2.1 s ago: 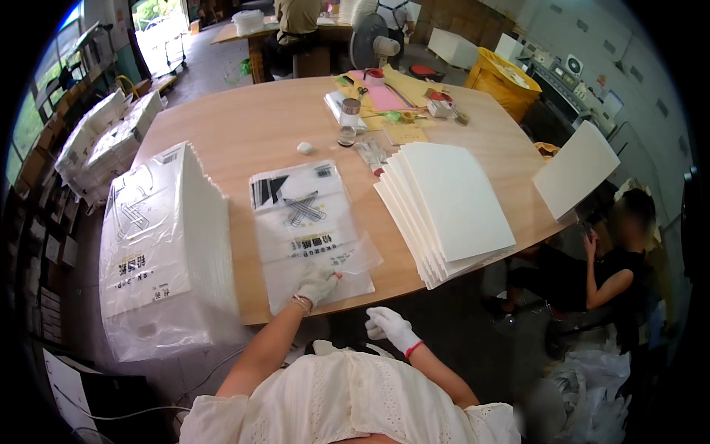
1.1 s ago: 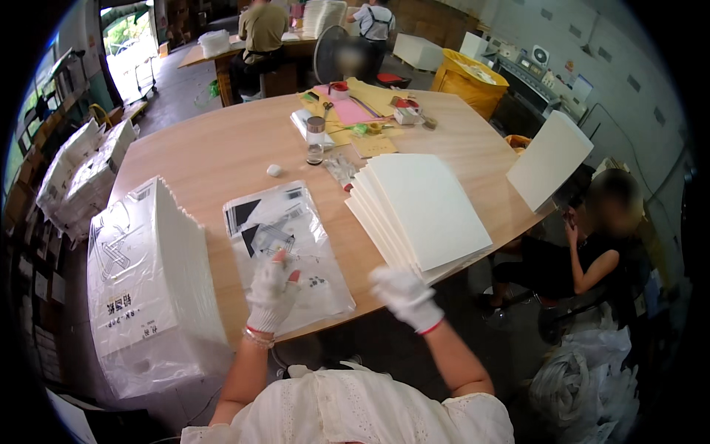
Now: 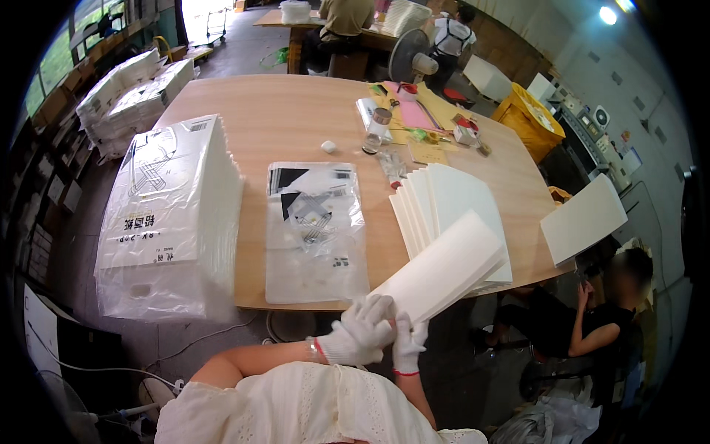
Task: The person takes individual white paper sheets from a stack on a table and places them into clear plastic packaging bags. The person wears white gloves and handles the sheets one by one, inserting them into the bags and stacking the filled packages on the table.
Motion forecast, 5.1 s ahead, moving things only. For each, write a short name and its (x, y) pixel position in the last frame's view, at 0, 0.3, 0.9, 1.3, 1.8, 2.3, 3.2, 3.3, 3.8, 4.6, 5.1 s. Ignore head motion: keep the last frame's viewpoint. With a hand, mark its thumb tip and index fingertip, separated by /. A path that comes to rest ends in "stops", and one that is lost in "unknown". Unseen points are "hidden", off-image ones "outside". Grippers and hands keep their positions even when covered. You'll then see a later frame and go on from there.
clear printed plastic bag: (317, 239) (317, 233) (314, 221) (318, 266) (321, 253) (287, 235) (159, 188) stops
white paper sheets: (438, 272) (362, 302) (324, 278) (320, 285) (320, 249) (285, 229) (159, 188) stops
clear printed plastic bag: hidden hidden hidden hidden (305, 223) (305, 223) (305, 223) (305, 223) (311, 229) (344, 233) (323, 235)
white paper sheets: (466, 205) (466, 205) (466, 205) (466, 205) (466, 205) (466, 205) (466, 205) (466, 205) (466, 205) (480, 226) (433, 288)
left hand: (377, 351)/(393, 318) (352, 274)/(350, 260) (286, 257)/(286, 246) (276, 318)/(273, 310) (272, 319)/(271, 317) (243, 309)/(244, 308) (323, 287)/(318, 282) (324, 282)/(318, 279) (305, 235)/(305, 235) (321, 256)/(326, 239) (374, 303)/(380, 291)
right hand: (399, 319)/(411, 306) (390, 334)/(388, 323) (367, 254)/(374, 239) (369, 320)/(380, 297) (364, 339)/(369, 320) (324, 283)/(314, 278) (348, 317)/(344, 315) (349, 319)/(344, 317) (349, 268)/(353, 261) (453, 266)/(470, 244) (443, 325)/(434, 317)

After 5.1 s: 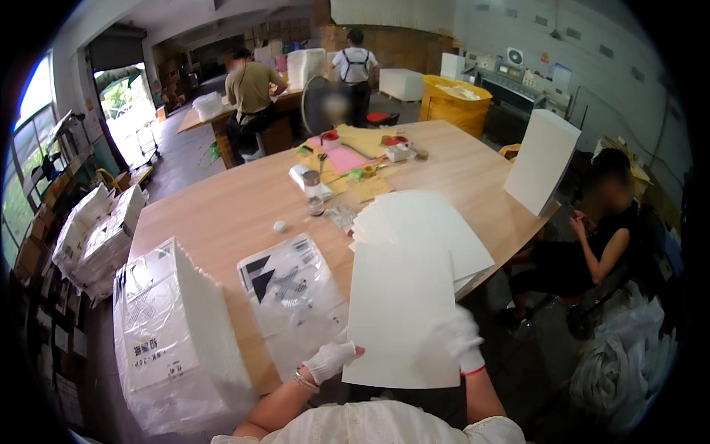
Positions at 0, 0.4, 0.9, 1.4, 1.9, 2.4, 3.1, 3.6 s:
clear printed plastic bag: (297, 305) (297, 305) (321, 297) (306, 296) (308, 313) (310, 330) (162, 327) (150, 322)
white paper sheets: (402, 314) (398, 306) (350, 327) (324, 339) (328, 348) (308, 326) (158, 317) (150, 322)
left hand: (364, 348)/(368, 335) (341, 357)/(332, 331) (360, 338)/(357, 324) (278, 327)/(275, 321) (288, 358)/(282, 358) (301, 400)/(300, 398) (135, 411)/(139, 406) (303, 399)/(302, 394)
right hand: (433, 337)/(425, 334) (389, 347)/(397, 331) (368, 339)/(375, 321) (348, 304)/(351, 285) (363, 334)/(364, 313) (379, 374)/(373, 356) (243, 365)/(236, 369) (339, 386)/(337, 383)

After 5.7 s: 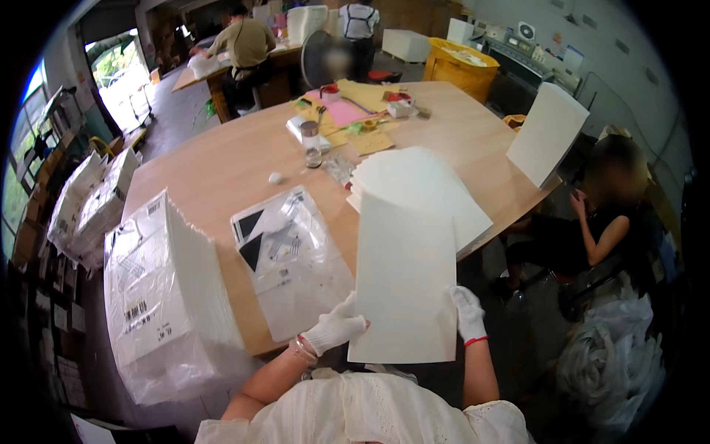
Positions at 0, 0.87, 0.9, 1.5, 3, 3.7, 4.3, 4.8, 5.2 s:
clear printed plastic bag: (294, 266) (301, 232) (301, 231) (313, 291) (344, 304) (336, 302) stops
white paper sheets: (405, 280) (336, 287) (331, 288) (320, 305) (341, 299) (334, 297) (327, 299) stops
left hand: (373, 323)/(373, 296) (347, 294)/(350, 282) (337, 294)/(340, 283) (294, 357)/(291, 346) (280, 272)/(273, 266) (282, 271)/(272, 266) (340, 315)/(340, 309) (376, 373)/(377, 367) (374, 360)/(375, 350)
right hand: (448, 295)/(437, 295) (363, 275)/(366, 261) (362, 267)/(366, 253) (374, 321)/(373, 298) (405, 325)/(400, 324) (393, 333)/(391, 325) (407, 360)/(406, 352) (376, 348)/(371, 353) (378, 341)/(373, 344)

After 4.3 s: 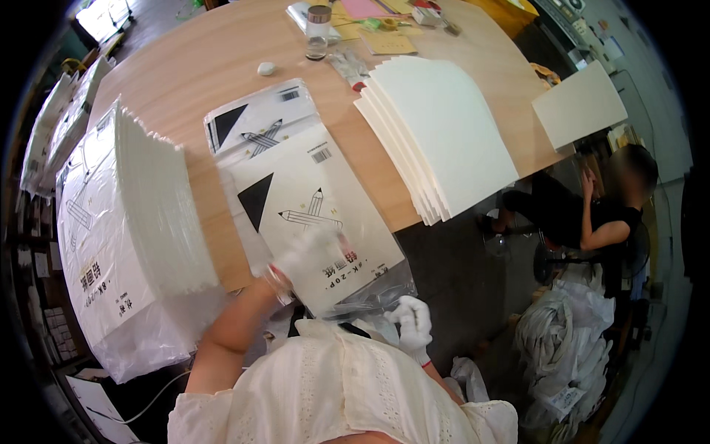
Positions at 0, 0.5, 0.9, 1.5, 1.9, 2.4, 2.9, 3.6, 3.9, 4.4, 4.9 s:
clear printed plastic bag: (322, 231) (322, 227) (321, 223) (344, 224) (340, 226) (332, 228) (578, 190) (524, 144) (523, 138) stops
white paper sheets: (316, 224) (317, 221) (314, 220) (337, 221) (329, 222) (311, 217) (296, 211) (294, 223) (306, 232) (377, 311) (429, 297)
clear printed plastic bag: (264, 139) (264, 139) (264, 139) (264, 139) (264, 139) (264, 139) (264, 139) (264, 139) (264, 139) (264, 139) (279, 172)
left hand: (333, 252)/(333, 242) (368, 322)/(369, 315) (368, 308)/(369, 296) (284, 166)/(275, 163) (266, 176)/(259, 161) (250, 178)/(247, 176) (228, 194)/(227, 185) (228, 224)/(223, 220) (231, 266)/(230, 256) (290, 310)/(289, 302) (299, 227)/(295, 225)
right hand: (403, 310)/(402, 300) (364, 281)/(358, 286) (367, 273)/(361, 276) (386, 275)/(385, 267) (390, 264)/(388, 252) (376, 301)/(375, 287) (602, 174)/(600, 168) (551, 157)/(548, 149) (418, 246)/(427, 224) (448, 293)/(438, 281) (474, 322)/(477, 311)

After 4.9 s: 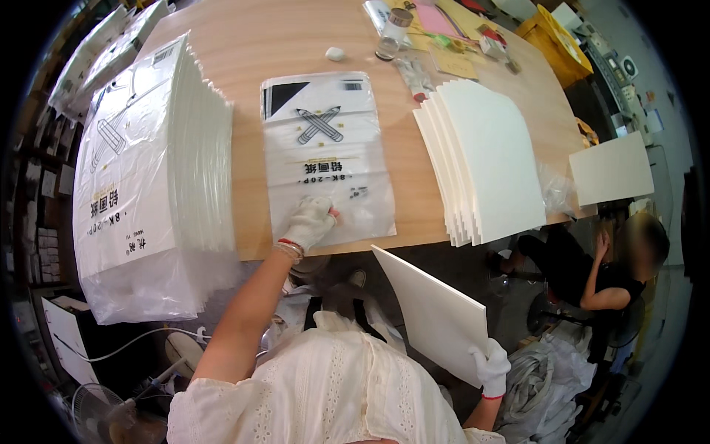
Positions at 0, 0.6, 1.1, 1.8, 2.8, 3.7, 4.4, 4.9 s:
white paper sheets: (438, 316) (440, 314) (440, 310) (463, 339) (541, 303) (379, 232) (389, 212) (411, 208)
clear printed plastic bag: (326, 158) (326, 159) (321, 152) (545, 121) (552, 188) stops
clear printed plastic bag: hidden hidden hidden (329, 144) (329, 144) (329, 144) (320, 157) (330, 161)
left hand: (333, 216)/(328, 213) (327, 224)/(325, 219) (303, 169)/(314, 170) (589, 156)/(581, 150) (491, 228)/(482, 210) (377, 283)/(371, 259) (328, 187)/(336, 185) (321, 160)/(321, 160)
right hand: (474, 350)/(479, 340) (471, 346)/(476, 342) (470, 346)/(474, 342) (459, 394)/(466, 383) (531, 352)/(539, 348) (379, 253)/(382, 244) (405, 241)/(391, 223) (418, 247)/(421, 232)

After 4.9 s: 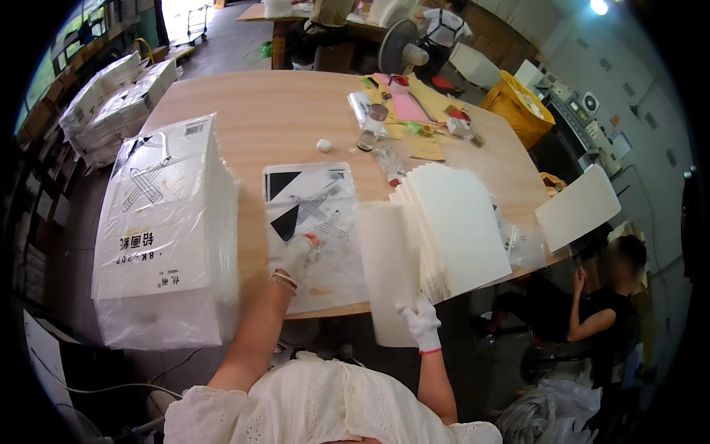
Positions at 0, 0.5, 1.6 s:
white paper sheets: (390, 274) (356, 273) (337, 281)
clear printed plastic bag: (322, 239) (360, 213) (337, 287)
left hand: (315, 236)/(315, 237) (359, 275)/(361, 262) (290, 346)/(287, 342)
right hand: (398, 306)/(401, 294) (382, 271)/(396, 254) (384, 344)/(380, 335)

